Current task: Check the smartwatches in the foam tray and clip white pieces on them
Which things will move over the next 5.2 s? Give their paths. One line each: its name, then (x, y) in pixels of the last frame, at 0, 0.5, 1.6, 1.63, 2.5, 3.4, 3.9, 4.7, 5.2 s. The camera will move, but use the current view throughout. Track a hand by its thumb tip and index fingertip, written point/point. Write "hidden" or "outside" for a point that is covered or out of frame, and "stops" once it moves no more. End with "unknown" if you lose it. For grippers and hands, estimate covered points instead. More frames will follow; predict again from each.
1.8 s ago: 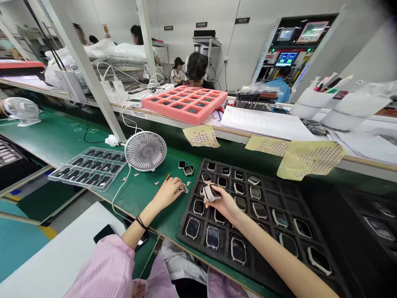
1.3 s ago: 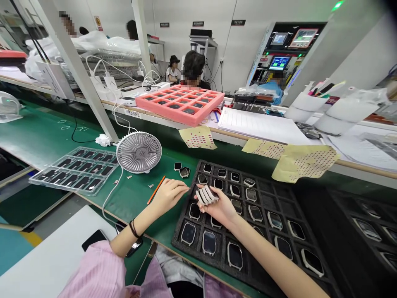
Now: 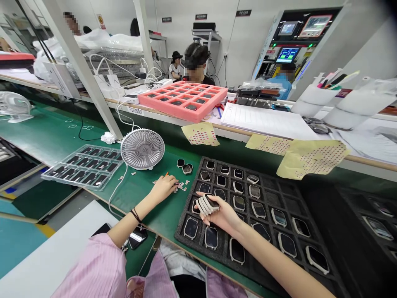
stack of silver smartwatches: (207, 205) (218, 211) (214, 214) (214, 214) (208, 228) (214, 218) (215, 216) (202, 235) (209, 224)
left hand: (177, 184)/(177, 183) (176, 181)/(175, 184) (202, 219)/(205, 222) (202, 219)/(205, 222) (199, 235)/(200, 239) (177, 188)/(177, 188) (199, 214)/(203, 214) (200, 247)/(192, 228) (180, 186)/(179, 189)
right hand: (208, 196)/(196, 193) (220, 201)/(206, 191) (217, 205)/(202, 196) (217, 205)/(202, 197) (206, 218)/(194, 217) (218, 208)/(207, 198) (217, 206)/(202, 197) (200, 225)/(191, 229) (213, 214)/(201, 203)

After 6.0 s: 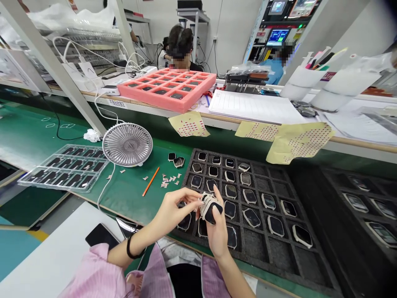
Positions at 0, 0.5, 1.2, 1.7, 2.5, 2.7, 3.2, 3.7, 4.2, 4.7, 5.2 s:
stack of silver smartwatches: (211, 209) (221, 208) (247, 194) (255, 192) (256, 188) (255, 187) (257, 187) stops
left hand: (202, 203)/(203, 197) (212, 212)/(218, 199) (235, 198)/(257, 186) (260, 203)/(265, 186) (210, 152)/(211, 152) (209, 158)/(217, 154) (209, 158)/(220, 155) (221, 161)/(232, 161) (232, 160)/(244, 159) (227, 163)/(240, 164) (233, 161)/(244, 160)
right hand: (212, 204)/(215, 187) (221, 208)/(229, 190) (237, 192)/(257, 173) (258, 192)/(248, 184) (251, 182)/(248, 179) (250, 182)/(248, 178) (251, 182)/(249, 178) (254, 182)/(251, 178) stops

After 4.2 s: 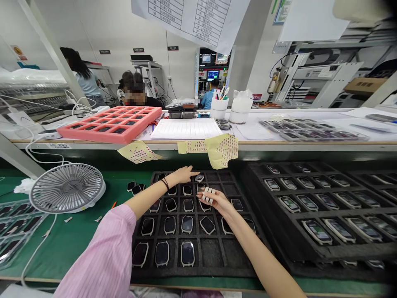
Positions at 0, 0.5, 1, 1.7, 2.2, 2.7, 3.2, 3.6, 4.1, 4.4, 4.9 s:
stack of silver smartwatches: (208, 195) (208, 195) (208, 196) (209, 196) (209, 196) (208, 197) (209, 198) (210, 195) (216, 188) (217, 186) hidden
left hand: (189, 177)/(199, 173) (185, 181)/(196, 179) (189, 177)/(199, 175) (178, 176)/(189, 174) (170, 175)/(180, 172) (161, 173)/(166, 174) (160, 179)/(165, 179) stops
right hand: (202, 193)/(202, 189) (203, 192)/(203, 189) (203, 193)/(203, 189) (203, 193)/(203, 189) (204, 193)/(203, 189) (203, 194)/(203, 190) (203, 195)/(202, 191) (208, 193)/(205, 188) (212, 183)/(212, 183) (212, 183)/(214, 183) (228, 179)/(229, 178)

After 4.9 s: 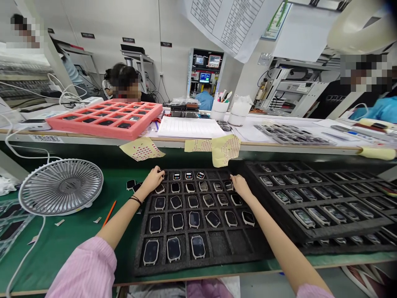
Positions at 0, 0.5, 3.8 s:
left hand: (161, 176)/(164, 176) (161, 175)/(163, 176) (209, 173)/(209, 170)
right hand: (227, 176)/(227, 176) (229, 170)/(225, 166) unknown

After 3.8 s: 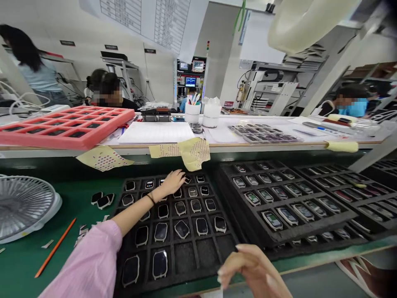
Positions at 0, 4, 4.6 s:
stack of silver smartwatches: hidden (150, 200) (107, 234)
left hand: (182, 180)/(184, 176) (157, 208)/(155, 191) (119, 239)/(117, 219)

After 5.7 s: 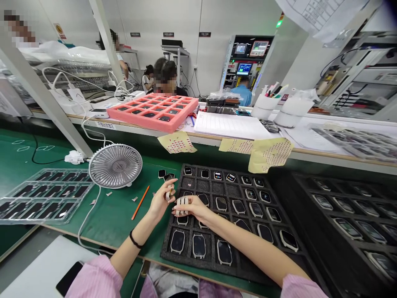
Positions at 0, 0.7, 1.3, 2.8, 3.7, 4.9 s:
stack of silver smartwatches: (182, 206) (184, 204) (262, 219) (291, 249) (295, 251) (296, 252)
left hand: (172, 188)/(176, 180) (177, 186)/(180, 179) (229, 181)/(237, 180) (240, 175)/(247, 173) (258, 192)/(269, 194) (199, 164)/(206, 160)
right hand: (176, 209)/(175, 205) (178, 207)/(178, 202) (250, 220)/(253, 209) (279, 248)/(280, 235) (282, 249)/(282, 235) (282, 250)/(282, 238)

